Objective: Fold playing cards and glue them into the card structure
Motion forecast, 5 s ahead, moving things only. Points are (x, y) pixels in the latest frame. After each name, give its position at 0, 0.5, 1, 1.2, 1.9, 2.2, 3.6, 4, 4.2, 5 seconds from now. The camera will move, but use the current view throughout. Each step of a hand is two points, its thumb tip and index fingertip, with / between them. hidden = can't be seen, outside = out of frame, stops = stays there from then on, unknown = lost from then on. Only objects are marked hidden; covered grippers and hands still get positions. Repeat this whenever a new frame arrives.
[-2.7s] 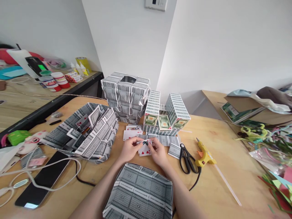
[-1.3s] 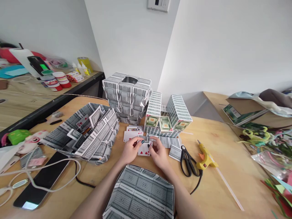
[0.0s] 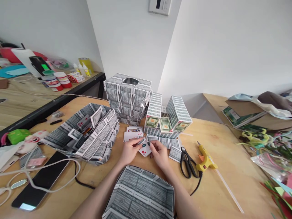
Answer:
folded pair of playing cards: (145, 148) (146, 148) (146, 150) (146, 149) (146, 153) (147, 153) (147, 151) (144, 154) (144, 155) (144, 148)
left hand: (143, 144)/(145, 138) (142, 143)/(146, 138) (143, 145)/(145, 142) (143, 145)/(146, 141) (142, 147)/(146, 145) (141, 148)/(147, 145) (143, 145)/(146, 143) (143, 146)/(143, 147) (143, 146)/(143, 148) (142, 144)/(143, 140)
right hand: (150, 144)/(149, 146) (150, 143)/(147, 144) (150, 144)/(148, 145) (151, 143)/(149, 143) (150, 146)/(148, 146) (151, 145)/(149, 146) (152, 144)/(151, 144) (148, 147)/(146, 150) (148, 149)/(145, 152) (149, 145)/(147, 149)

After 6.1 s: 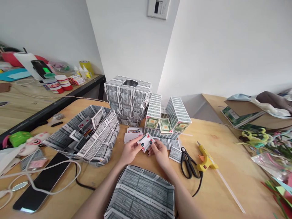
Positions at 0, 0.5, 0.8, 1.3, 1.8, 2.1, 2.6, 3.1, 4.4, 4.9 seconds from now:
left hand: (143, 145)/(144, 136) (141, 142)/(141, 137) (143, 144)/(142, 140) (144, 144)/(146, 144) (144, 146)/(143, 146) (143, 144)/(139, 142) (146, 151)/(143, 150) (145, 151)/(143, 151) (143, 152)/(143, 153) (144, 153)/(143, 154)
right hand: (152, 143)/(150, 143) (150, 145)/(148, 140) (151, 143)/(149, 142) (151, 144)/(150, 143) (156, 142)/(154, 142) (157, 140)/(157, 141) (151, 146)/(153, 143) (159, 142)/(152, 140) (149, 144)/(147, 137) (150, 143)/(146, 143)

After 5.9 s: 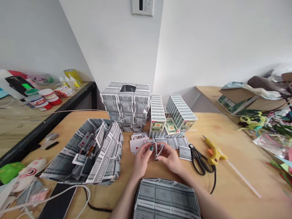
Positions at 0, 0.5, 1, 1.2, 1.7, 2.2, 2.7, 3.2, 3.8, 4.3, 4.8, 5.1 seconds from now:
folded pair of playing cards: (157, 150) (159, 153) (154, 151) (154, 150) (155, 152) (157, 155) (156, 155) (156, 153) (154, 154) (154, 157) (152, 147) (152, 145)
left hand: (151, 149)/(152, 144) (157, 157)/(157, 147) (154, 157)/(153, 143) (153, 157)/(154, 144) (153, 157)/(154, 144) (153, 159)/(158, 145) (154, 160)/(157, 146) (156, 159)/(156, 146) (155, 157)/(154, 146) (151, 150)/(150, 154) (146, 152)/(149, 145) (149, 153)/(154, 146)
right hand: (158, 158)/(157, 144) (156, 160)/(156, 145) (161, 149)/(155, 147) (160, 151)/(155, 148) (161, 151)/(155, 151) (161, 152)/(157, 154) (160, 150)/(159, 158) (160, 151)/(156, 153) (158, 155)/(154, 154) (158, 154)/(157, 155) (169, 145)/(166, 140) (161, 150)/(157, 145)

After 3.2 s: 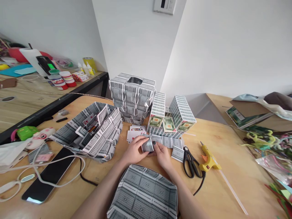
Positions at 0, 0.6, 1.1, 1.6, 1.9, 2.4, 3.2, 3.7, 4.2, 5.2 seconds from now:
folded pair of playing cards: (148, 145) (146, 145) (145, 148) (145, 139) stops
two of hearts playing card: (133, 135) (133, 135) (133, 135) hidden hidden hidden (135, 135) (134, 135) (134, 136) (145, 145)
left hand: (147, 152)/(150, 140) (147, 150)/(148, 140) (145, 143)/(143, 146) (140, 144)/(143, 138) (142, 145)/(148, 140) (138, 142)/(141, 134) (132, 139)/(133, 131) (133, 138)/(136, 132) (135, 138)/(138, 135) (142, 144)/(146, 144)
right hand: (153, 144)/(148, 146) (150, 148)/(147, 147) (150, 147)/(150, 148) (162, 142)/(161, 137) (154, 145)/(152, 140) (154, 147)/(151, 141) (154, 147)/(151, 143) (154, 147)/(150, 144) (153, 146)/(150, 143) (150, 146)/(150, 145)

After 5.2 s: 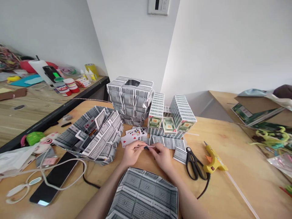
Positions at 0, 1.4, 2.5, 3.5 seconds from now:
two of hearts playing card: (145, 147) (150, 140) (148, 145) (149, 147)
red hearts playing card: (128, 141) (136, 139) (141, 141) (141, 143)
left hand: (142, 146)/(146, 145) (140, 143)/(137, 132) (140, 142)/(141, 135) (141, 142)/(142, 142)
right hand: (150, 148)/(151, 147) (156, 143)/(155, 149) (153, 144)/(154, 148) (152, 145)/(153, 147)

